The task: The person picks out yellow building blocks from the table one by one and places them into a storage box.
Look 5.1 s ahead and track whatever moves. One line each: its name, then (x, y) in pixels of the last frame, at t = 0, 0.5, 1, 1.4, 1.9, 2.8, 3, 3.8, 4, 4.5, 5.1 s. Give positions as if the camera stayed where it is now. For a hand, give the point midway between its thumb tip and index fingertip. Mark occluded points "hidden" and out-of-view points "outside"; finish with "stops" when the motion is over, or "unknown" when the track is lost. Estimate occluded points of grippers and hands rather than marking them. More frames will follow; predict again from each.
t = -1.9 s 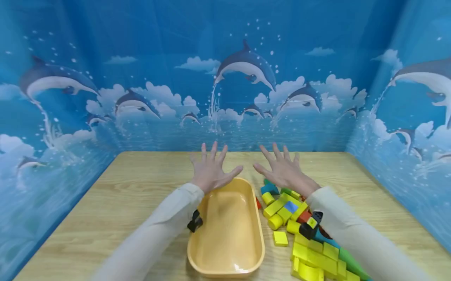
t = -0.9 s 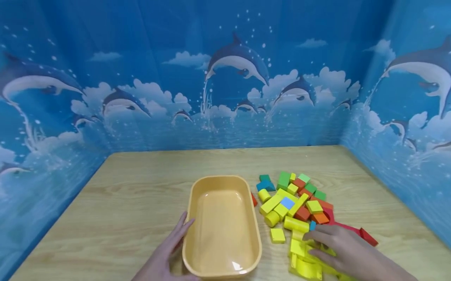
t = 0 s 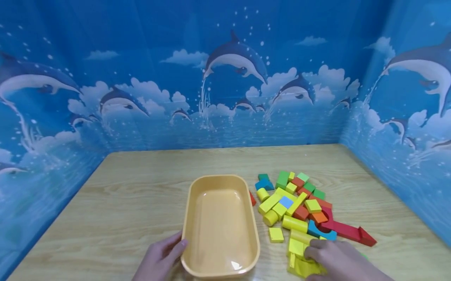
yellow arch block: (303, 266) (302, 269) (265, 253) (233, 239) (222, 258) (224, 262) stops
yellow cylinder block: (295, 224) (295, 224) (295, 224) (295, 224) (295, 224) (295, 224) (294, 224) (291, 222) (290, 221) (254, 204) (203, 245)
right hand: (303, 274) outside unknown

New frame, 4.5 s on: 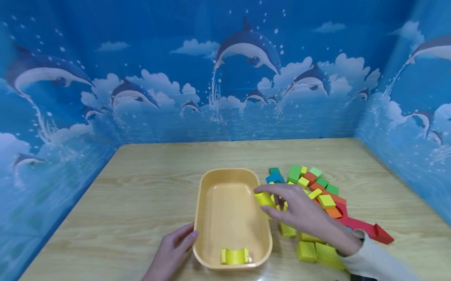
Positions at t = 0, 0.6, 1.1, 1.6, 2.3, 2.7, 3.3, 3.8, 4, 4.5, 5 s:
yellow cylinder block: (266, 200) (214, 239) (213, 244) (217, 248) (216, 248) (211, 246) (214, 248) (214, 249) (211, 248) (210, 246) (209, 243)
right hand: (256, 203) (207, 234) (210, 231) (216, 227) (223, 233) (213, 232) (204, 246) (202, 246) (202, 241) (207, 231) (202, 241)

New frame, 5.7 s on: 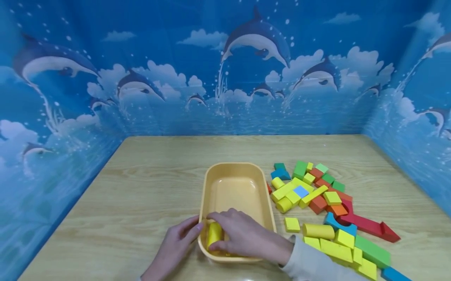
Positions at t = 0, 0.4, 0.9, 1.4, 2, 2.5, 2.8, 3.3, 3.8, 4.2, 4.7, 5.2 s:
yellow cylinder block: (319, 231) (319, 231) (319, 230) (314, 216) (253, 215) (257, 230) stops
right hand: (207, 234) (222, 213) (315, 224) (298, 219) (245, 213) (250, 222) (250, 227) (257, 206) (304, 228) (271, 237) (234, 248) (248, 216)

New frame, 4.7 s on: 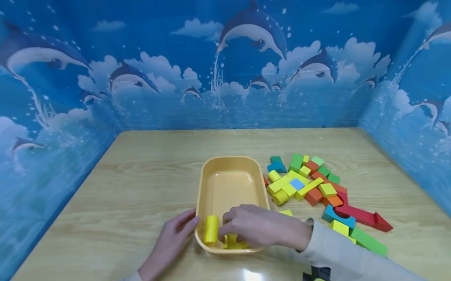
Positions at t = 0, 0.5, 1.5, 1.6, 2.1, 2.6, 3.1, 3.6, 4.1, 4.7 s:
small yellow block: (306, 159) (306, 159) (306, 159) (306, 159) (304, 157) (227, 209) (220, 233) (221, 238) stops
right hand: (231, 241) (244, 210) (312, 161) (313, 160) (301, 158) (225, 209) (216, 241) (210, 214) (211, 217) (308, 211)

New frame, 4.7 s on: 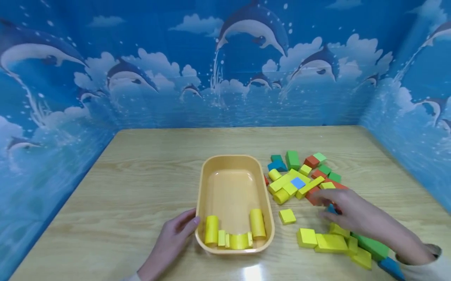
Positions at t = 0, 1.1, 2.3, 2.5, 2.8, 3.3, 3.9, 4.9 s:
yellow rectangular block: (331, 243) (254, 206) (230, 225) (230, 225) (229, 224) (228, 225) (231, 225) (231, 225)
right hand: (309, 211) (250, 209) (224, 219) (224, 216) (215, 212) (213, 218) (273, 163) (290, 190)

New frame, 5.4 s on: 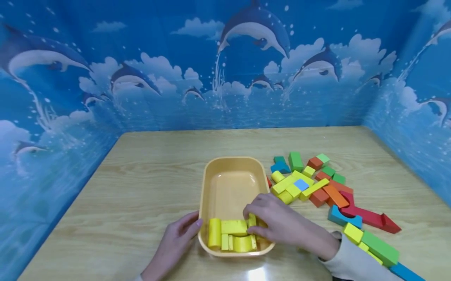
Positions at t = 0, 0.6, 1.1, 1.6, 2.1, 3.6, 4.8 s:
long yellow plank block: (314, 188) (314, 188) (314, 188) (314, 188) (314, 188) (314, 188) (280, 182)
right hand: (245, 226) (244, 223) (288, 211) (250, 216) (249, 217) (329, 210) (285, 186)

